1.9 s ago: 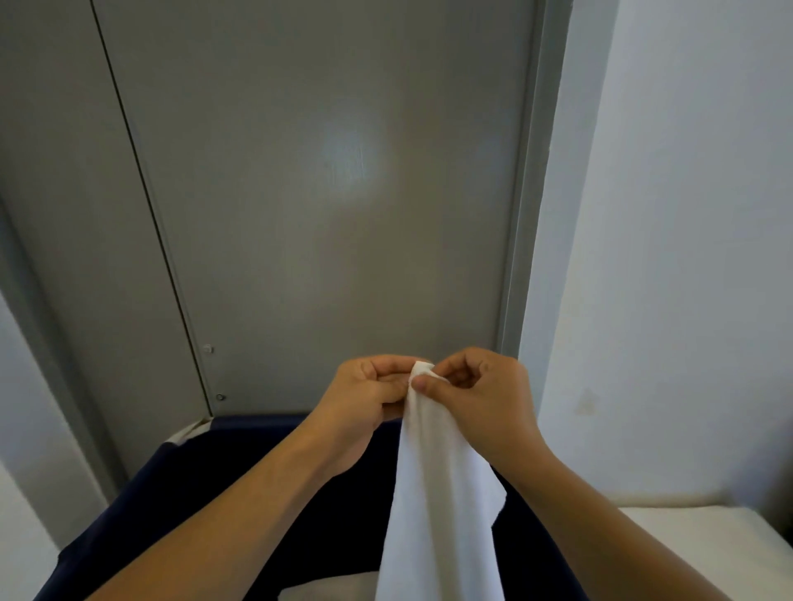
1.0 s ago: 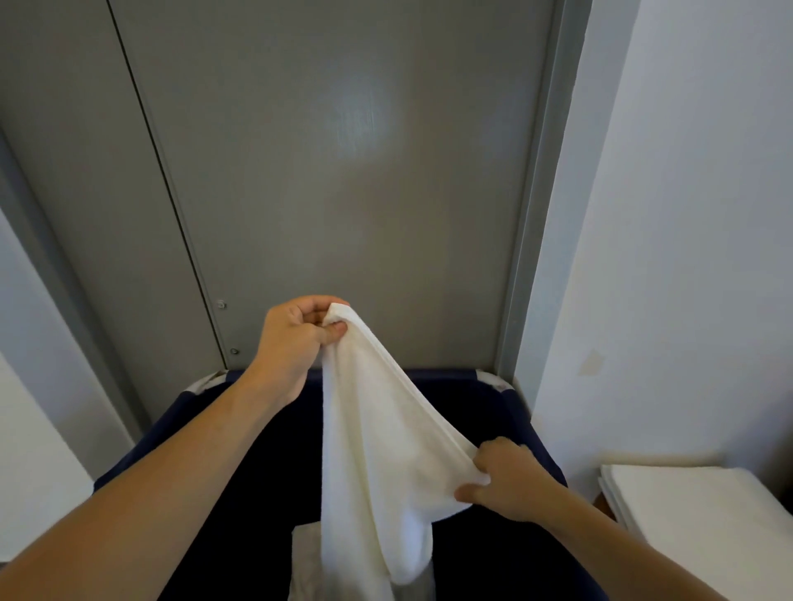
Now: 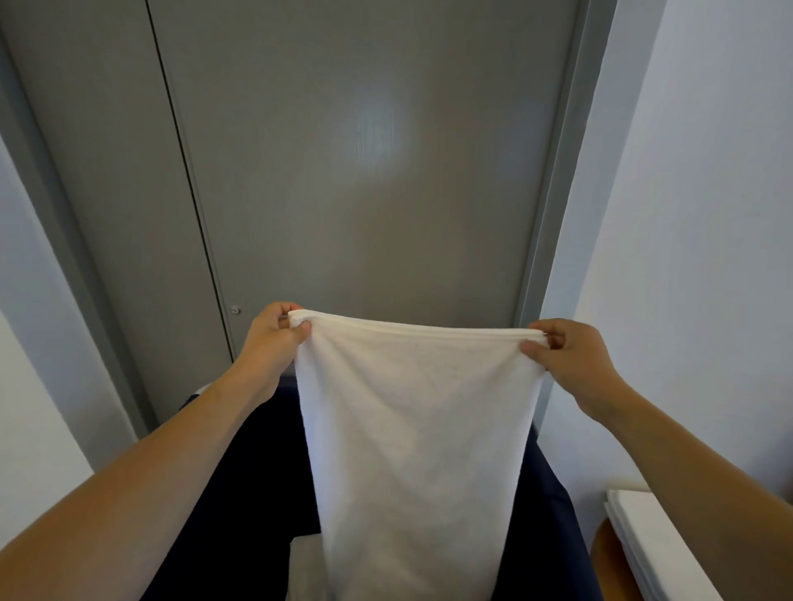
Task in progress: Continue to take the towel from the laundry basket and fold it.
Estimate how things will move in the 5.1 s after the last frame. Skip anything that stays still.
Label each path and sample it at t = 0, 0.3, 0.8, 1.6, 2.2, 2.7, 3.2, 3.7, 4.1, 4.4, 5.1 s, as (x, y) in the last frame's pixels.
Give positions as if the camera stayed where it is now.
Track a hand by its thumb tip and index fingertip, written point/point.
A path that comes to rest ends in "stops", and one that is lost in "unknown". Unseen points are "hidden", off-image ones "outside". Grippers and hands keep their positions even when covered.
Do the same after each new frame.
white towel: (415, 452) (422, 444) (414, 430) (526, 315) outside outside outside outside outside outside (727, 589)
left hand: (303, 320)/(304, 314) (322, 315)/(327, 310) (318, 295)/(320, 301) (383, 69)/(393, 72) outside outside outside outside outside (787, 554)/(788, 557) (677, 542)/(631, 535)
right hand: (521, 342)/(525, 334) (537, 324)/(544, 342) (543, 298)/(543, 317) outside unknown

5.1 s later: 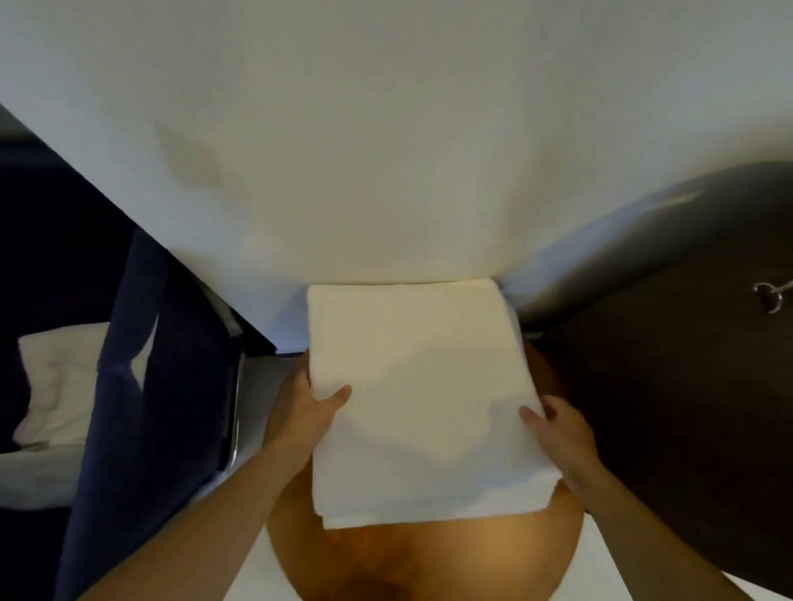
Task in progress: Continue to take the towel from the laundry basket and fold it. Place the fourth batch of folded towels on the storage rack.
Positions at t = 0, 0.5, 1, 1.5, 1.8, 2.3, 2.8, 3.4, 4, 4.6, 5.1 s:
white towel: (424, 397) (420, 395) (426, 409) (431, 422) (431, 422) (431, 422) (443, 452) (467, 535) outside hidden hidden
stack of folded white towels: (428, 512) (428, 512) (428, 512) (428, 512) (428, 512) (428, 512) (440, 331) (477, 542) outside hidden hidden
left hand: (353, 381)/(320, 363) (344, 473)/(333, 469) (346, 528)/(334, 516) (420, 453)/(389, 401) (430, 442)/(405, 395) (415, 356)/(397, 317) (392, 399)/(355, 379) (407, 470)/(393, 470) outside/(414, 565) unknown
right hand: (523, 406)/(529, 402) (532, 438)/(538, 433) (548, 508)/(552, 512) (483, 438)/(511, 401) (488, 422)/(519, 396) (452, 342)/(473, 313) (502, 388)/(542, 368) (551, 487)/(544, 473) outside unknown

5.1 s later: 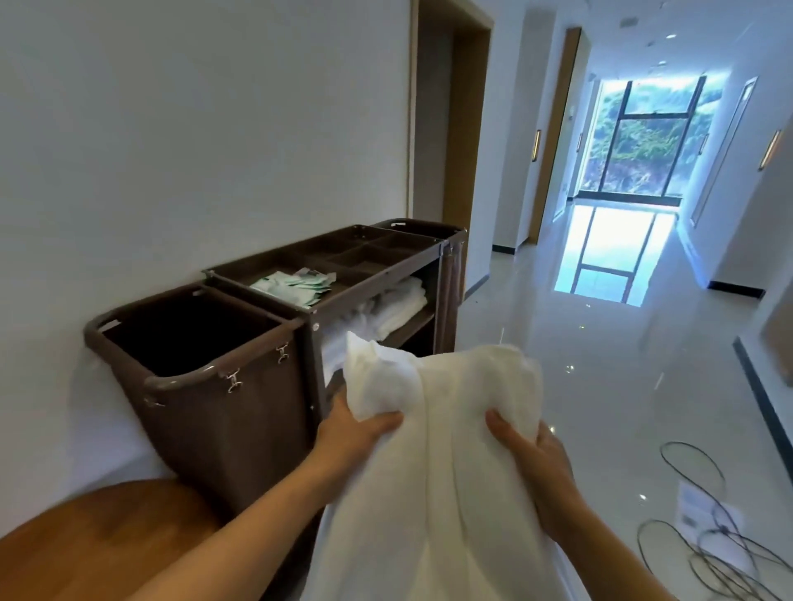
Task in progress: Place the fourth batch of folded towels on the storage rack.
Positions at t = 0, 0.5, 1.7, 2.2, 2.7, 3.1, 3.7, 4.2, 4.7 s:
white towel: (440, 477) (498, 401) (460, 347) (436, 356) (408, 369) (412, 362) (408, 355) stops
stack of folded white towels: (440, 477) (498, 396) (461, 344) (435, 357) (407, 373) (413, 364) (408, 357) stops
left hand: (402, 417)/(367, 377) (471, 374)/(445, 357) (437, 352)/(420, 358) (399, 345)/(394, 356) (373, 351)/(358, 357) (425, 375)/(404, 360) (400, 379)/(386, 358) stops
right hand: (491, 413)/(501, 417) (525, 370)/(535, 379) (454, 345)/(455, 340) (415, 342)/(418, 339) (393, 343)/(394, 336) (387, 338)/(388, 333) (392, 351)/(386, 346) (390, 354)/(386, 345) (402, 360)/(393, 353)

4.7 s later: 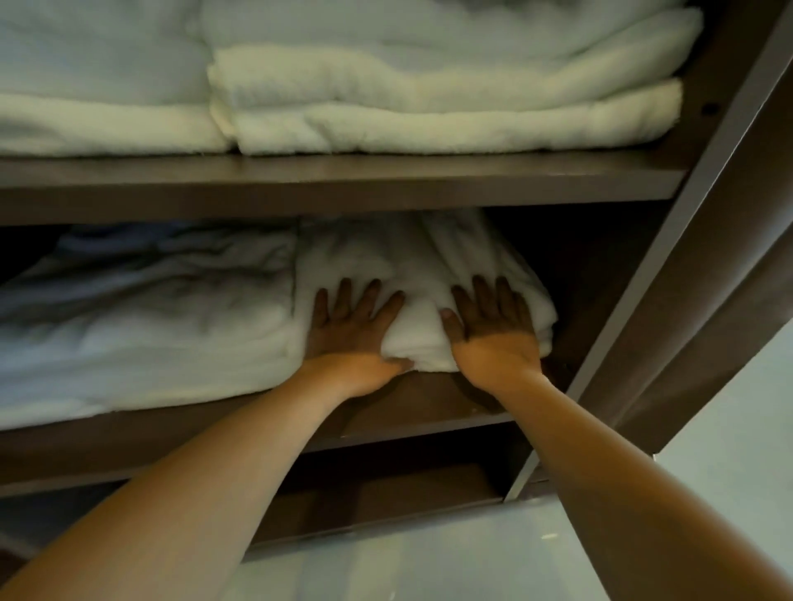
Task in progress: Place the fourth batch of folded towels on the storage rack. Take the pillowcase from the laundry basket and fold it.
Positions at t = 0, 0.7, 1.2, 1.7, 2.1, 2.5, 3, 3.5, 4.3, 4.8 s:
left hand: (413, 358)/(398, 285) (429, 50)/(328, 77) unknown
right hand: (447, 320)/(457, 292) (546, 72)/(530, 58) unknown

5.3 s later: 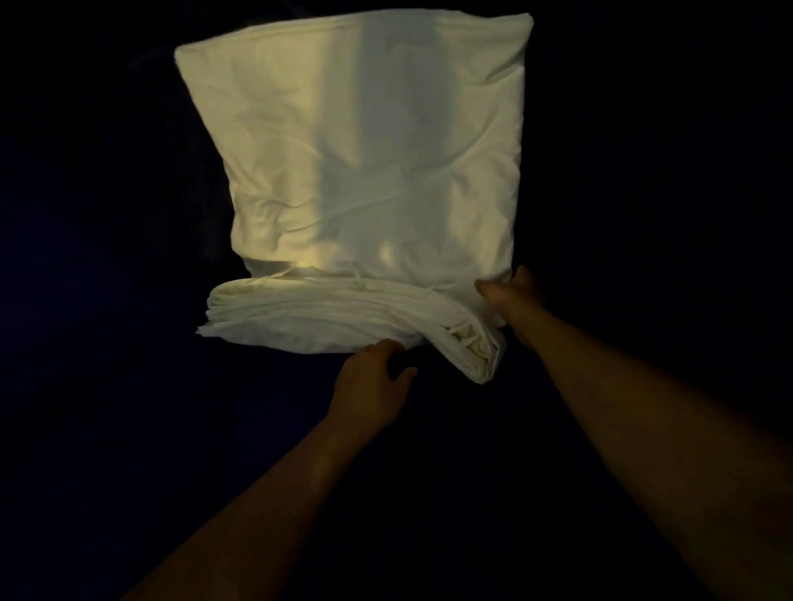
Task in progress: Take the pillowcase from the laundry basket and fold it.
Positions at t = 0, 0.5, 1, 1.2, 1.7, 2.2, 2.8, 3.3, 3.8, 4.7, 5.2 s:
white pillowcase: (369, 198) (366, 194) (339, 191) (309, 188) (66, 225) hidden hidden hidden hidden hidden outside
left hand: (414, 370)/(402, 351) (448, 333)/(419, 297) (396, 353)/(400, 356) (337, 343)/(327, 336) unknown
right hand: (473, 284)/(503, 278) (452, 272)/(452, 269) (408, 249)/(399, 242) (469, 228)/(479, 147) (495, 44)/(462, 52) unknown

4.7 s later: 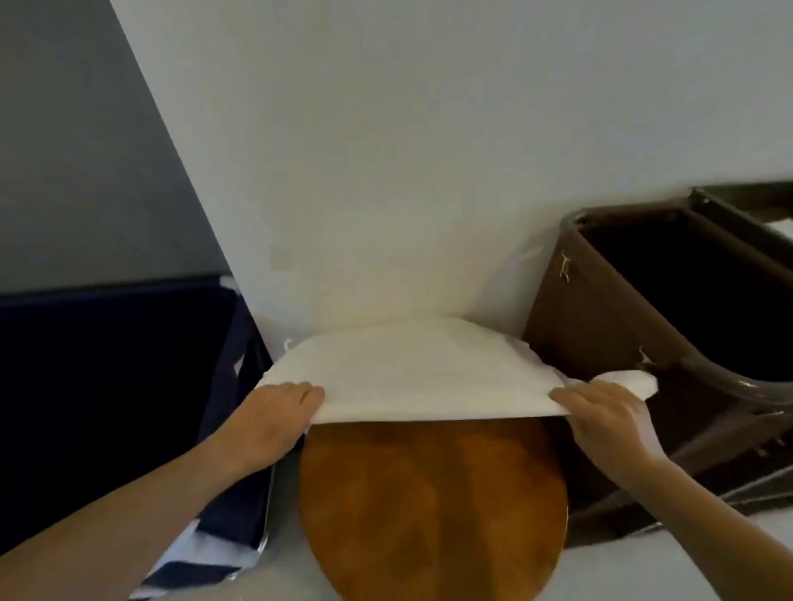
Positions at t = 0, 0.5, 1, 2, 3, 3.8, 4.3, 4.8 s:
white pillowcase: (428, 372) (433, 527) (430, 507) (420, 463) (394, 461) (413, 467) (415, 486) (474, 522)
left hand: (292, 430)/(310, 406) outside outside/(349, 600) (361, 542)/(345, 505) (471, 523)/(464, 512) (431, 600)/(442, 595) outside outside
right hand: (572, 424)/(560, 397) outside outside (542, 510)/(571, 523) (493, 474)/(498, 478) (528, 452)/(545, 466) (560, 479)/(574, 504) outside

